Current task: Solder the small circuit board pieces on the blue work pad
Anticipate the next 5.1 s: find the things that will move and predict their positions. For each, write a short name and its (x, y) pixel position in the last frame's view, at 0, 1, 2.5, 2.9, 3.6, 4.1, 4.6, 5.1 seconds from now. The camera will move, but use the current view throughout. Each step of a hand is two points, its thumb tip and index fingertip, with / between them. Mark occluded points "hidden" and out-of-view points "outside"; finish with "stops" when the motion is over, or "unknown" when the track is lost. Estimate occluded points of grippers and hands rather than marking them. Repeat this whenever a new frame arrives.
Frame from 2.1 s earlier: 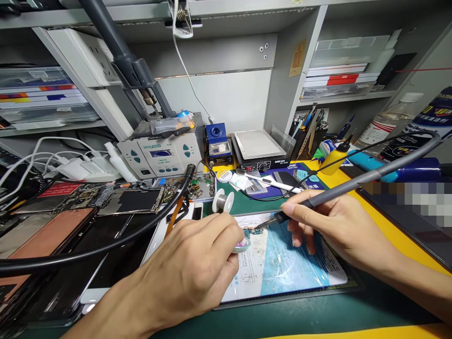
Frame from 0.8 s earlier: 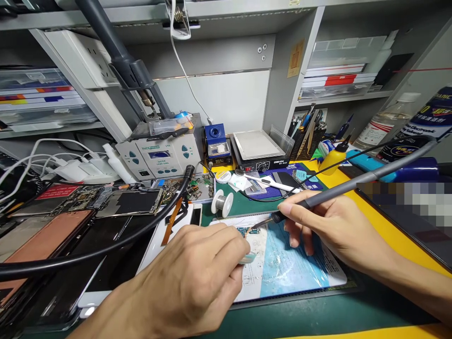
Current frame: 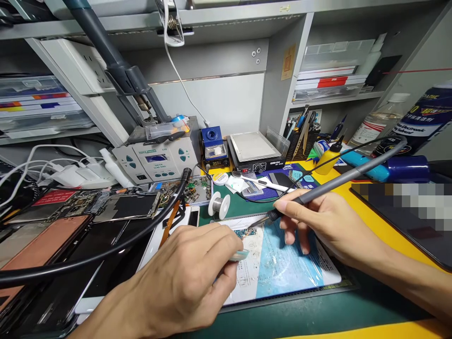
gray soldering iron: (321, 190) (321, 192) (313, 188) (308, 186) (337, 200) (329, 208) (328, 209) (324, 215)
round desoldering wick spool: (239, 254) (234, 242) (232, 237) (231, 237) (231, 253) (233, 258) stops
left hand: (228, 258)/(240, 263) (225, 245)/(235, 245) (220, 241)/(229, 241) (221, 243)/(228, 242) (225, 258)/(234, 255) (231, 260)/(237, 256) stops
right hand: (273, 207)/(283, 220) (272, 209)/(280, 218) (269, 207)/(274, 217) (272, 196)/(281, 211) (281, 208)/(289, 215) (278, 215)/(288, 227) (275, 215)/(287, 227) (272, 217)/(286, 232)

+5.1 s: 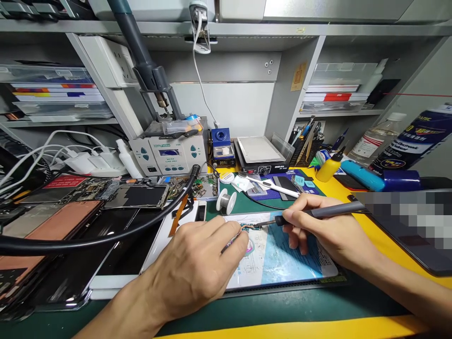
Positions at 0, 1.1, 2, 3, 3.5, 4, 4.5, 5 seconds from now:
round desoldering wick spool: (244, 246) (244, 245) (241, 239) (239, 245) (235, 251) (232, 248) (234, 245) (234, 243)
small teal circuit board: (253, 227) (251, 227) (252, 227) (249, 229) (246, 231) stops
left hand: (244, 245)/(246, 245) (241, 248)/(248, 244) (238, 241)/(250, 236) (245, 248)/(255, 244) (246, 251)/(242, 241) (243, 237)/(247, 229) (241, 234)/(250, 216) (241, 232)/(250, 218)

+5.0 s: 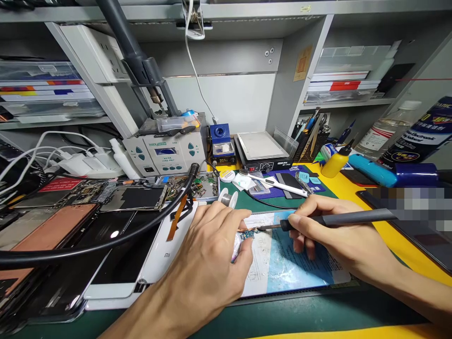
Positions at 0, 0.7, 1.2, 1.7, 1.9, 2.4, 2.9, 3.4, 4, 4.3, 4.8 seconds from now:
left hand: (244, 236)/(252, 220) (247, 237)/(255, 231) (244, 228)/(252, 232) (245, 227)/(254, 234) (245, 228)/(253, 234) (249, 239)/(257, 228) (247, 236)/(255, 229) (247, 235)/(255, 227) (243, 228)/(252, 234) (244, 226)/(253, 233) (247, 232)/(253, 240)

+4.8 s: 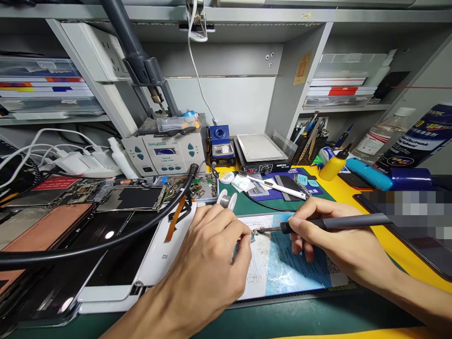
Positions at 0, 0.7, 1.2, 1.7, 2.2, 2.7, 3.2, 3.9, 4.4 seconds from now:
gray soldering iron: (338, 223) (339, 224) (340, 225) (341, 228) (342, 231) (342, 230) (342, 230) (341, 233) (342, 234)
right hand: (284, 223)/(298, 234) (285, 223)/(301, 234) (289, 219)/(307, 236) (288, 223)/(308, 239) (288, 226)/(305, 241) (288, 226)/(305, 240) (289, 228)/(303, 242) stops

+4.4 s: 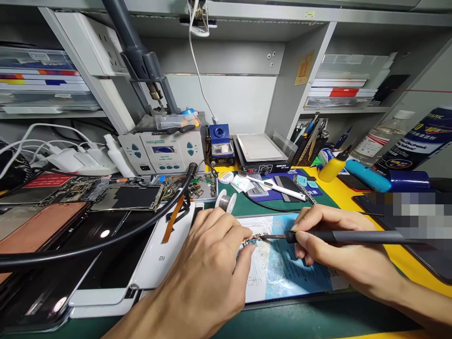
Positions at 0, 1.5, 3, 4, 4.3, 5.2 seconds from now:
gray soldering iron: (345, 237) (344, 237) (345, 235) (349, 228) (351, 223) (354, 217)
round desoldering wick spool: (238, 256) (237, 256) (238, 254) (237, 254) (233, 258) (233, 245)
left hand: (248, 244)/(255, 243) (246, 243)/(254, 237) (249, 240)/(261, 229) (247, 241)/(260, 228) (243, 245)/(252, 236) (246, 231)/(256, 239)
right hand: (293, 231)/(301, 243) (292, 230)/(301, 244) (292, 229)/(301, 241) (299, 219)/(310, 233) (303, 213)/(312, 228) (304, 215)/(315, 230)

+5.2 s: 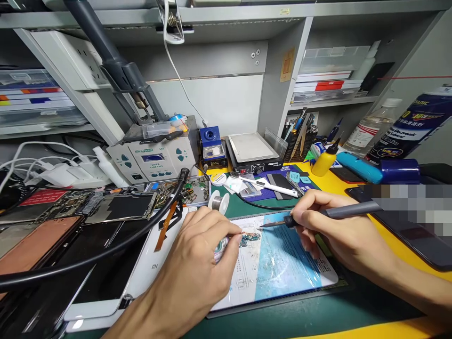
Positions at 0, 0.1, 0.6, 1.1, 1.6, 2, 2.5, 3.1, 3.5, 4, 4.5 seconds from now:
gray soldering iron: (337, 213) (337, 213) (338, 210) (345, 212) (344, 214) (359, 222) (391, 249) (387, 255) (388, 257) (387, 258) (384, 279)
round desoldering wick spool: (221, 249) (220, 247) (219, 249) (215, 247) (219, 253) (217, 241) (242, 240) (250, 253) (250, 255) (246, 250) (234, 243)
left hand: (234, 234)/(244, 242) (234, 233)/(243, 241) (234, 234)/(243, 241) (233, 231)/(240, 238) (235, 229)/(233, 240) (252, 227)/(247, 238) (266, 228)/(271, 235) (270, 239)/(277, 245) (270, 240)/(277, 245) (266, 236)/(270, 245) (263, 230)/(263, 242)
right hand: (291, 213)/(302, 227) (291, 213)/(302, 227) (287, 205)/(293, 220) (290, 198)/(280, 205) (284, 209)/(277, 203) (287, 213)/(280, 210) (286, 223)/(281, 224) (287, 229)/(284, 234) (287, 231)/(285, 236) (287, 235)/(287, 240) (287, 236)/(283, 225)

